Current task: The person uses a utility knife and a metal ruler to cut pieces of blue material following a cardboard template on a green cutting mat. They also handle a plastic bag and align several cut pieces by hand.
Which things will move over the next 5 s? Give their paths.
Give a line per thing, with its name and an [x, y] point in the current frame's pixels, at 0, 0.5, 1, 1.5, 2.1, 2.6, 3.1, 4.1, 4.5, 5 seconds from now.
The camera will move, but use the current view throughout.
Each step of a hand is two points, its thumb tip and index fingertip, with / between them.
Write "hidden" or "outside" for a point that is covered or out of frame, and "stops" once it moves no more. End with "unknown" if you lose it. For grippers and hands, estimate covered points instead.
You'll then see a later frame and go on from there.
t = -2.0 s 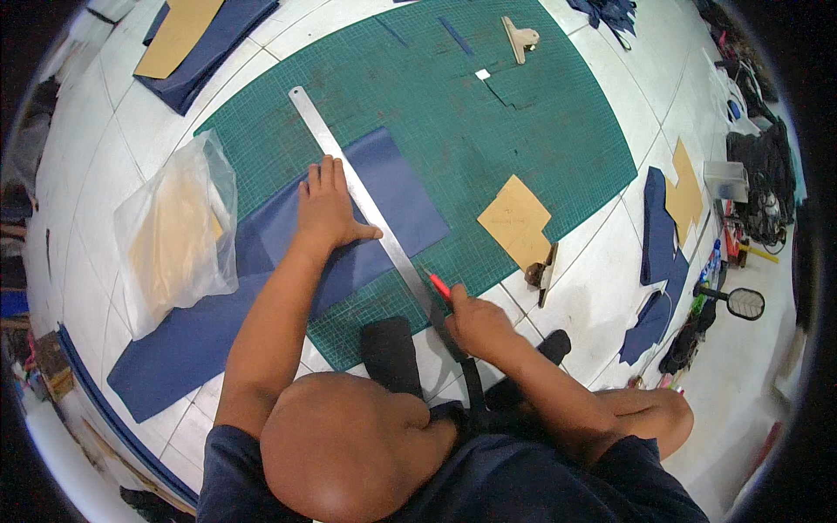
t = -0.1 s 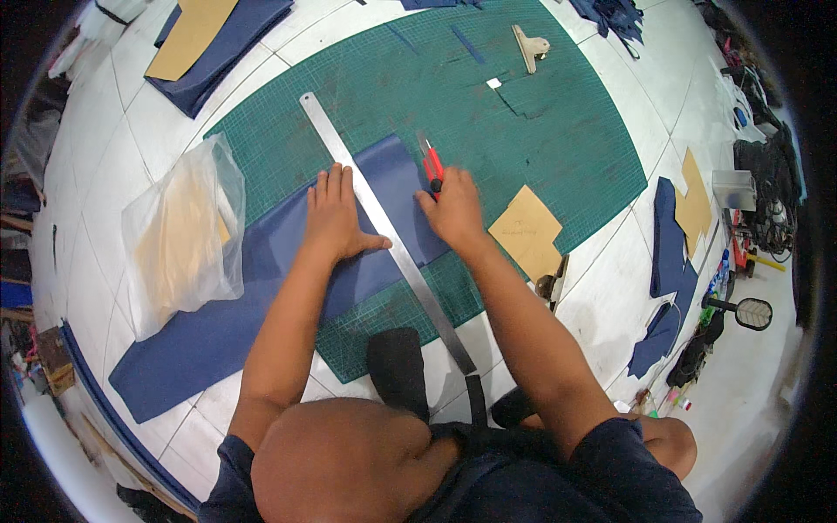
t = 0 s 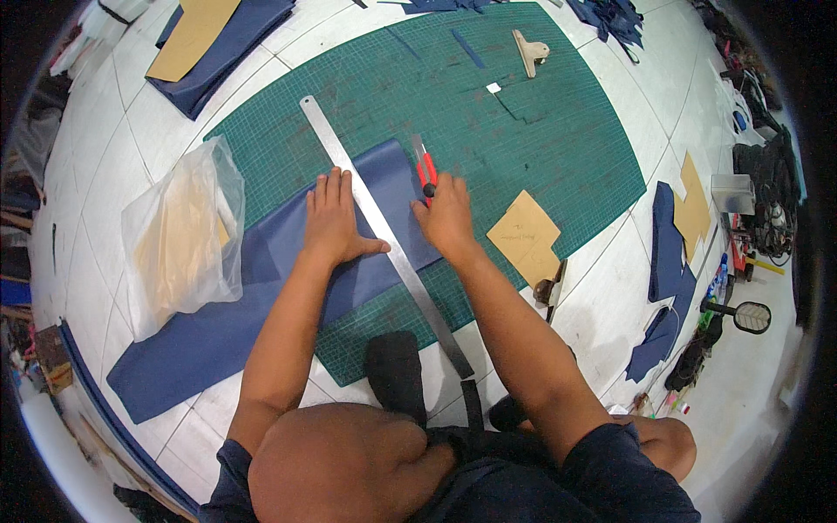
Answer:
red utility knife: [425, 170] [432, 165] [497, 136] [405, 284] [387, 202] [385, 197] [388, 191] [439, 167] [434, 255] [483, 220]
long metal ruler: [388, 241] [388, 240] [387, 239] [378, 247] [367, 258] [369, 245] [370, 247] [411, 222] [410, 230] [386, 243]
long blue material sheet: [264, 290] [264, 290] [264, 290] [264, 290] [257, 296] [246, 296] [249, 302] [278, 284] stops
blue rectangular piece: [400, 201] [402, 202] [460, 165] [483, 160] stops
right hand: [416, 202]/[437, 184] [414, 199]/[436, 181] [477, 170]/[498, 157] [405, 315]/[420, 296] [375, 238]/[393, 219] [372, 233]/[387, 216] [373, 229]/[395, 208] [422, 203]/[446, 188] [429, 288]/[445, 270] [470, 236]/[490, 235]

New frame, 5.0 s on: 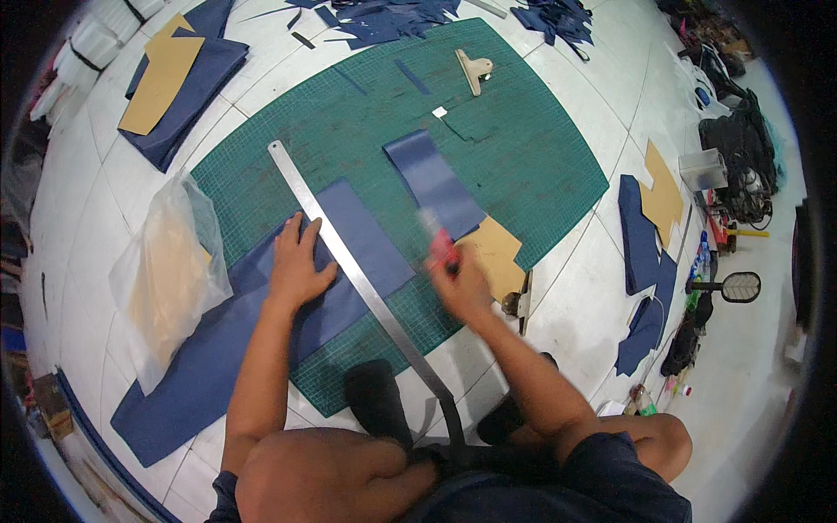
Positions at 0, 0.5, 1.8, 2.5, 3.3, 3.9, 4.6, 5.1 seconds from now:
red utility knife: [441, 245] [537, 210] stops
large cardboard template with writing: [496, 264] [496, 264] [496, 264] [482, 265] [362, 222] [352, 227] [361, 231] [396, 285]
small narrow cardboard template: [502, 238] [497, 234] [525, 215] [511, 209] stops
left hand: [332, 266]/[315, 221] [346, 279]/[314, 215] [347, 277]/[317, 213] [351, 279]/[319, 214] [363, 271]/[316, 213] [362, 272]/[312, 216] [357, 279]/[311, 215] [349, 290]/[309, 216]
right hand: [434, 260]/[455, 257] [488, 246]/[510, 223] [530, 213]/[534, 210] [489, 279]/[512, 256] [375, 207]/[383, 196] [364, 216]/[374, 201] [372, 219]/[380, 206] [412, 271]/[414, 256]

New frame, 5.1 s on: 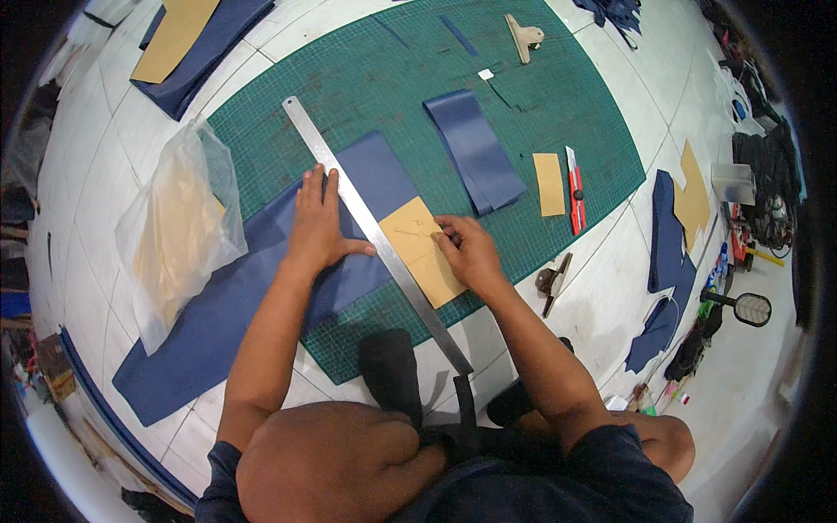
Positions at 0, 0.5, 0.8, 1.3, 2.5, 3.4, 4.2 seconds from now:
red utility knife: [575, 192] [575, 192] [575, 192] [575, 192] [359, 178] [387, 237] [410, 166]
large cardboard template with writing: [424, 252] [421, 253] [422, 252] [428, 256] [467, 286] stops
right hand: [438, 237]/[441, 222] [435, 240]/[439, 223] [435, 240]/[439, 222] [442, 246]/[446, 229] [370, 219]/[380, 199] [404, 272]/[410, 257] [404, 204]/[425, 181]

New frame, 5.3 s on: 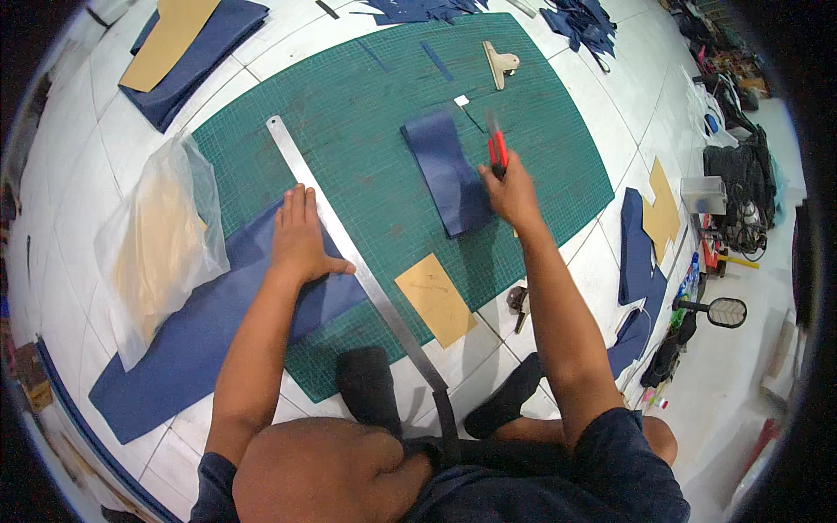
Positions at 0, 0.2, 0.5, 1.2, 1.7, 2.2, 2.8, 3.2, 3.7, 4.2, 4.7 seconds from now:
red utility knife: [497, 146] [432, 253] [382, 315] [359, 251] [349, 233] [415, 198] [399, 279] [439, 270] [496, 257] [411, 153] [399, 158]
long metal ruler: [354, 261] [354, 262] [356, 265] [336, 277] [335, 274] [394, 243] [383, 251] [368, 265] [372, 264] [371, 257] [368, 256]
long blue material sheet: [235, 311] [235, 311] [235, 311] [218, 314] [223, 307] [262, 288] [255, 287] stops
large cardboard template with writing: [435, 299] [435, 299] [435, 299] [435, 299] [435, 299] [435, 299] [435, 299] [430, 298] [467, 295] [384, 199] [377, 200]
left hand: [348, 268]/[309, 188] [341, 266]/[305, 192] [323, 257]/[302, 206] [290, 226]/[279, 196] [257, 223]/[245, 215] [318, 191]/[303, 175] [345, 216]/[323, 184] [355, 238]/[321, 183] [358, 254]/[322, 182] stops
right hand: [478, 171]/[495, 160] [407, 274]/[424, 258] [385, 336]/[393, 315] [358, 274]/[368, 260] [345, 261]/[359, 249] [405, 225]/[418, 215] [396, 296]/[406, 278] [420, 297]/[443, 277] [472, 282]/[483, 268] [387, 181]/[399, 176] [379, 183]/[392, 180]

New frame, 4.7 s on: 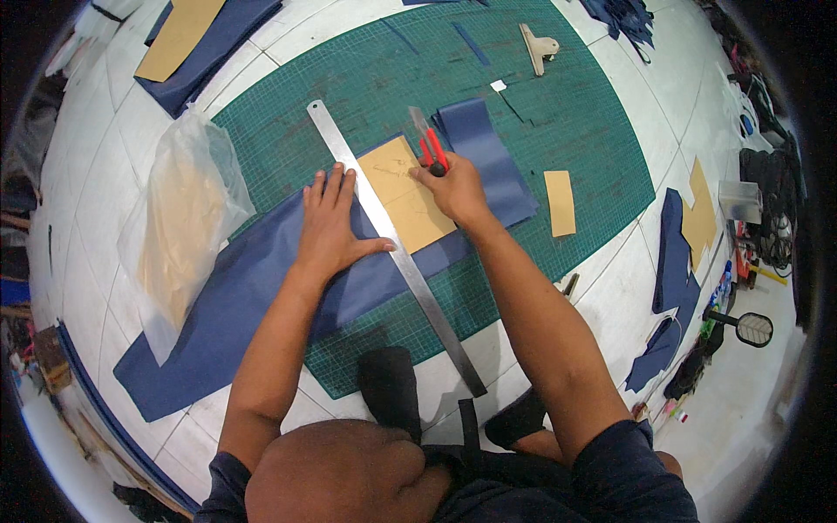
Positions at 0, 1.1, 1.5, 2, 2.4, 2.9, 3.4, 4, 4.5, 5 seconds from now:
red utility knife: [432, 146] [488, 220] [484, 243] [479, 251] [478, 245] [484, 246] [481, 243] [478, 242] [528, 254] [384, 181]
large cardboard template with writing: [405, 194] [464, 272] [471, 290] [474, 296] [472, 295] [474, 296] [476, 290] [475, 291] [493, 347] [493, 347]
right hand: [411, 172]/[425, 168] [466, 241]/[472, 233] [466, 263]/[472, 252] [467, 273]/[473, 259] [467, 270]/[474, 262] [469, 267]/[474, 256] [467, 265]/[471, 251] [466, 266]/[470, 251] [515, 269]/[528, 254] [386, 214]/[402, 206]

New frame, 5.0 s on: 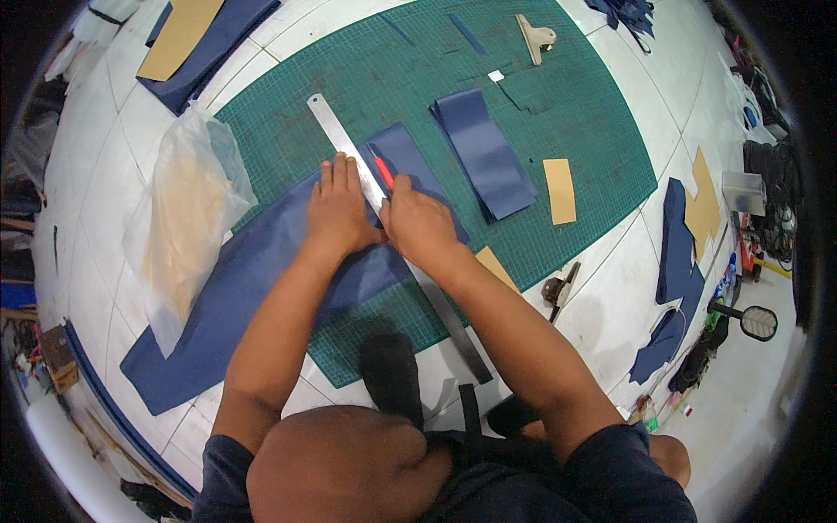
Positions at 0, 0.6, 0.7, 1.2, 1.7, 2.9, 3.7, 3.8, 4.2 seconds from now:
red utility knife: [383, 171] [368, 161] [369, 170] [455, 297] [435, 160] [461, 243] [407, 303] [413, 298] [505, 265]
long metal ruler: [396, 238] [401, 240] [400, 241] [405, 243] [405, 241] [397, 237] [375, 257] stops
blue rectangular piece: hidden hidden hidden [418, 191] [411, 190] [482, 152] stops
large cardboard template with writing: [497, 271] [497, 271] [497, 271] [497, 271] [497, 271] [497, 271] [497, 271] [497, 271] [482, 312]
left hand: [379, 233]/[346, 159] [379, 232]/[348, 158] [377, 230]/[344, 157] [388, 234]/[347, 153] [390, 237]/[349, 157] [387, 239]/[344, 161] [353, 248]/[328, 187] [354, 246]/[326, 188] [371, 234]/[327, 180]
right hand: [385, 204]/[402, 196] [376, 193]/[387, 179] [380, 204]/[390, 189] [464, 329]/[474, 318] [427, 193]/[449, 177] [443, 268]/[466, 249] [409, 329]/[421, 311] [414, 327]/[428, 307] [488, 302]/[516, 277]

